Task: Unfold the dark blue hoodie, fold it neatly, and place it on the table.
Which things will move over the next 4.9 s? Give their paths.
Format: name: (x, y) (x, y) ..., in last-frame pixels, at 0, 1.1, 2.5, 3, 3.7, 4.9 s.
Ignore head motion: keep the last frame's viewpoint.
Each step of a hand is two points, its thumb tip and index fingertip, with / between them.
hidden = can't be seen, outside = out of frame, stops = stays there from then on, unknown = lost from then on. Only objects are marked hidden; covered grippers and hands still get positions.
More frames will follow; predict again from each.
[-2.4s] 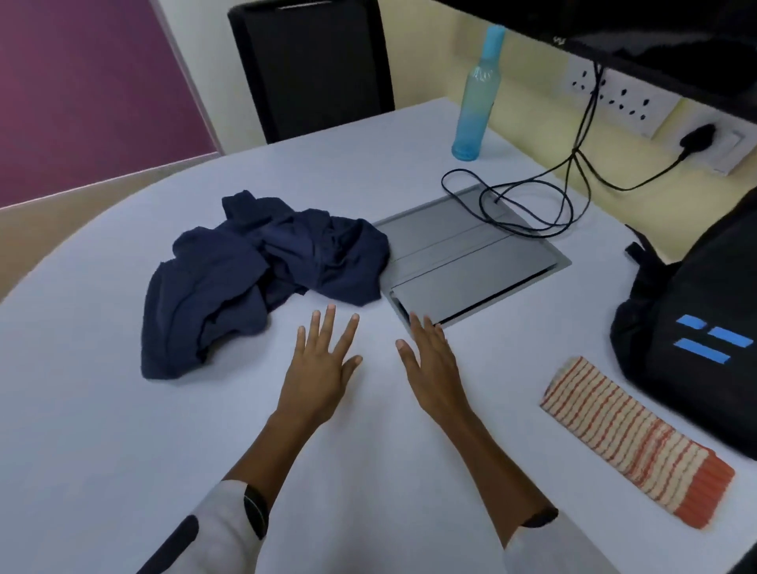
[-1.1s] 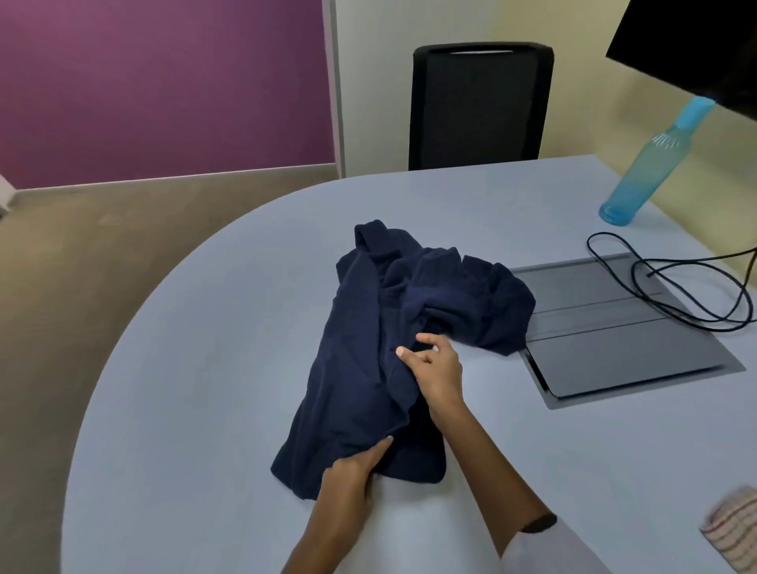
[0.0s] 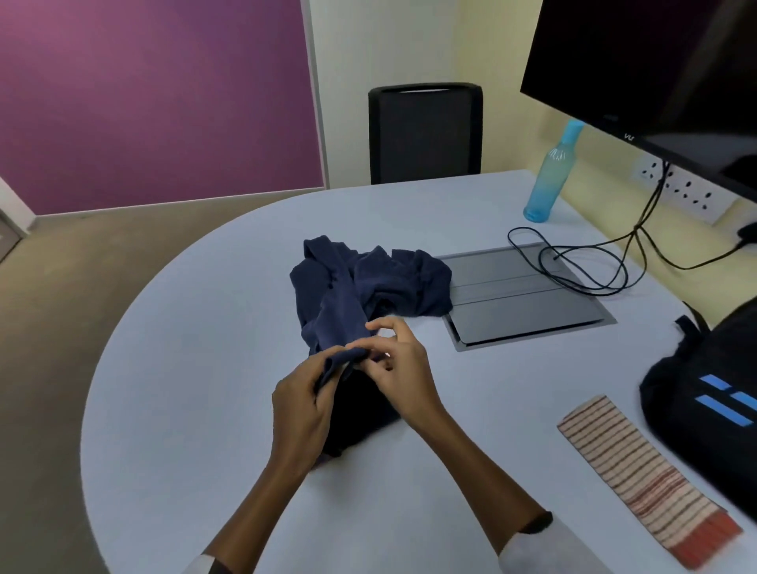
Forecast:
dark blue hoodie: (352, 314) (310, 355) (338, 383) (369, 377) (360, 397) (315, 384)
left hand: (335, 363)/(355, 347) (389, 384)/(392, 390) (320, 389)/(324, 389) (297, 329)/(283, 349) (383, 363)/(385, 346) (425, 375)/(428, 353)
right hand: (356, 359)/(347, 345) (399, 348)/(377, 359) (425, 364)/(419, 352) (500, 337)/(499, 335) (402, 330)/(417, 335) (440, 360)/(446, 359)

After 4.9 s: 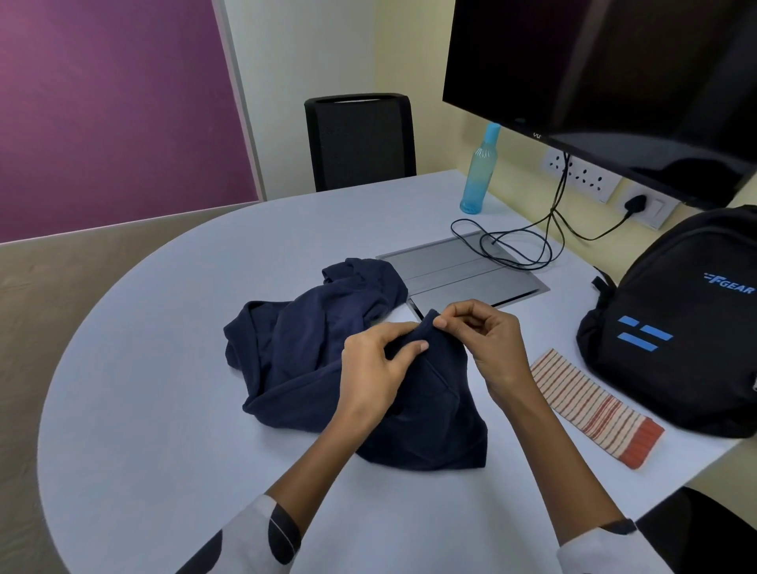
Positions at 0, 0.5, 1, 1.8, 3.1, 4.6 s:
dark blue hoodie: (337, 355) (332, 354) (380, 349) (366, 253) (369, 417) (338, 407)
left hand: (424, 338)/(422, 320) (418, 350)/(417, 355) (274, 391)/(280, 397) (194, 171)/(199, 158) (371, 477)/(351, 467) (289, 333)/(292, 334)
right hand: (434, 324)/(440, 320) (425, 348)/(423, 329) (516, 266)/(525, 271) (532, 152)/(546, 164) (451, 431)/(472, 429) (380, 334)/(385, 335)

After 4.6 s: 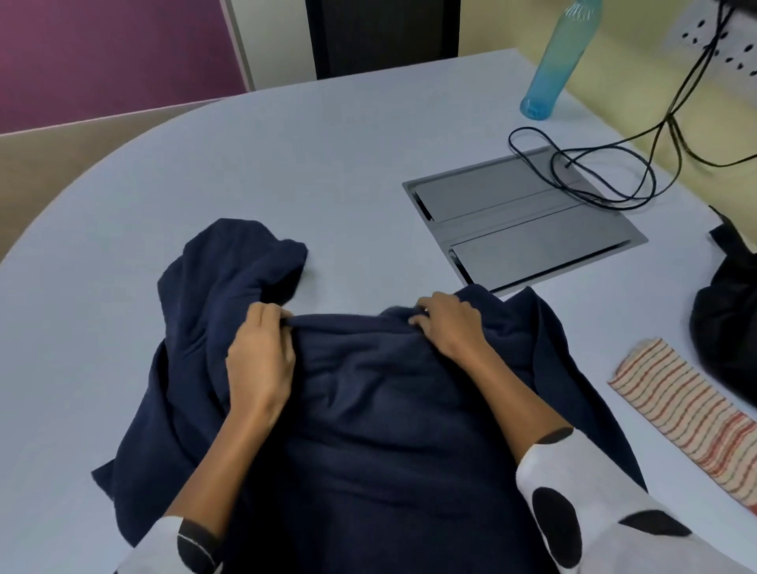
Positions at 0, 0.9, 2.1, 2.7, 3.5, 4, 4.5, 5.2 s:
dark blue hoodie: (355, 426) (366, 409) (346, 374) (359, 374) (356, 408) (339, 445) (353, 419) (322, 411)
left hand: (280, 322)/(285, 321) (283, 379)/(274, 370) (186, 414)/(177, 383) (135, 466)/(155, 438) (248, 533)/(223, 501) (225, 551)/(210, 559) (221, 344)/(231, 318) (250, 330)/(268, 317)
right hand: (415, 312)/(420, 311) (516, 326)/(517, 306) (371, 254)/(377, 257) (259, 328)/(274, 323) (327, 287)/(330, 294) (270, 337)/(275, 341) (204, 497)/(212, 481) (293, 349)/(277, 338)

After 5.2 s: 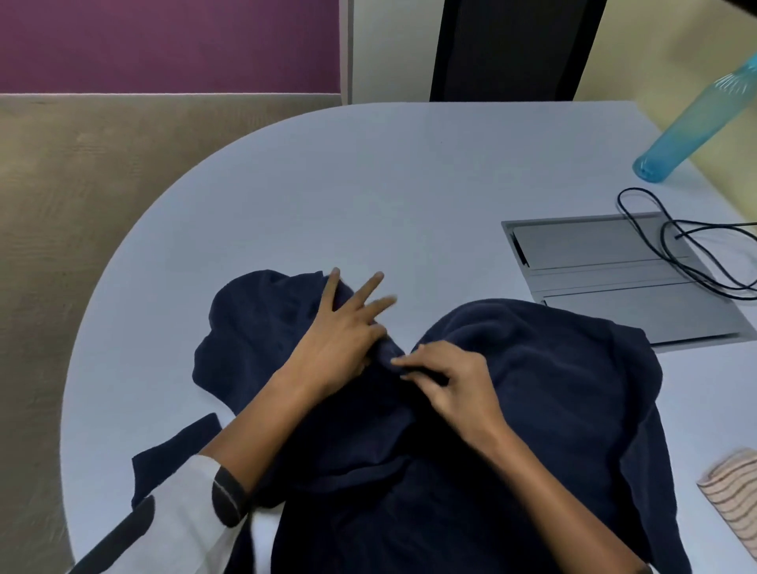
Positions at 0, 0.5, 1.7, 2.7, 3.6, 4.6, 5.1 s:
dark blue hoodie: (420, 444) (446, 451) (448, 403) (394, 380) (464, 367) (490, 407) (478, 439)
left hand: (358, 345)/(376, 335) (384, 486)/(396, 474) (386, 348)/(415, 297) (308, 362)/(289, 331) (418, 285)/(383, 252) (532, 495)/(511, 426) outside/(440, 485)
right hand: (402, 376)/(391, 363) (397, 374)/(390, 348) (443, 271)/(456, 272) (504, 342)/(528, 323) (605, 368)/(617, 347) outside outside

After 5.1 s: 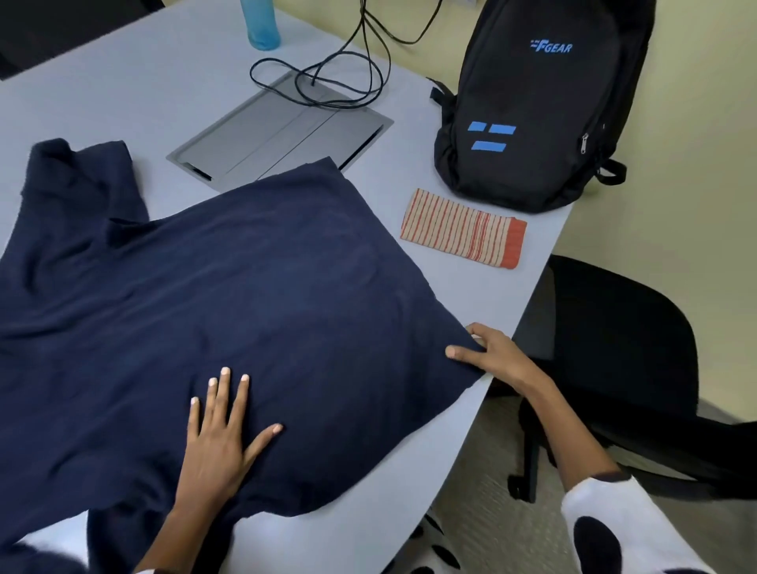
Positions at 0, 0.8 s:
left hand: (278, 423)/(244, 384) (336, 387)/(293, 350)
right hand: (450, 354)/(456, 352) (400, 347)/(410, 311)

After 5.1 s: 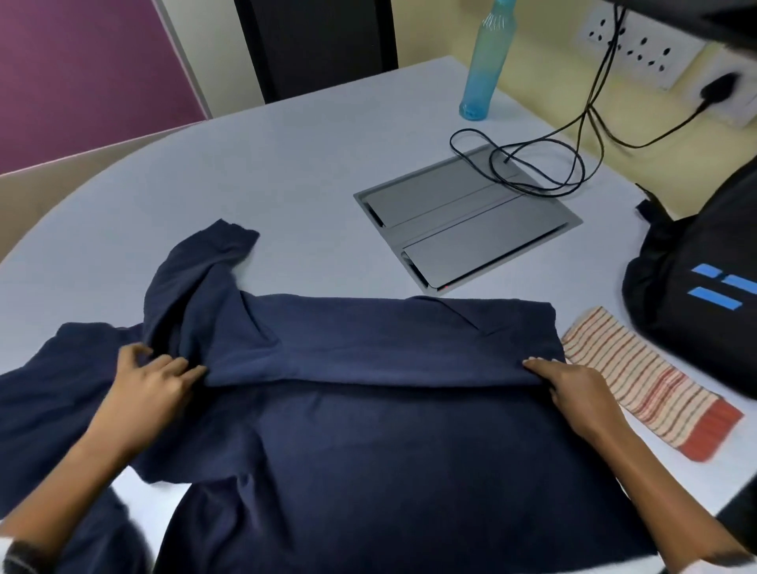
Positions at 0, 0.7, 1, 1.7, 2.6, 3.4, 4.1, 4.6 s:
dark blue hoodie: (331, 420) (322, 425) (341, 415) (352, 356) (347, 379) (330, 393) (286, 385) (270, 380)
left hand: (185, 377)/(189, 365) (201, 414)/(201, 418) (201, 325)/(202, 323) (206, 275)/(215, 254) (338, 302)/(330, 283) (307, 333)/(265, 305) (165, 313)/(145, 305) (161, 294)/(155, 301)
right hand: (555, 390)/(526, 362) (547, 391)/(520, 359) (542, 302)/(519, 293) (542, 296)/(526, 273) (423, 304)/(430, 275) (479, 307)/(500, 278) (303, 334)/(312, 298) (288, 345)/(294, 309)

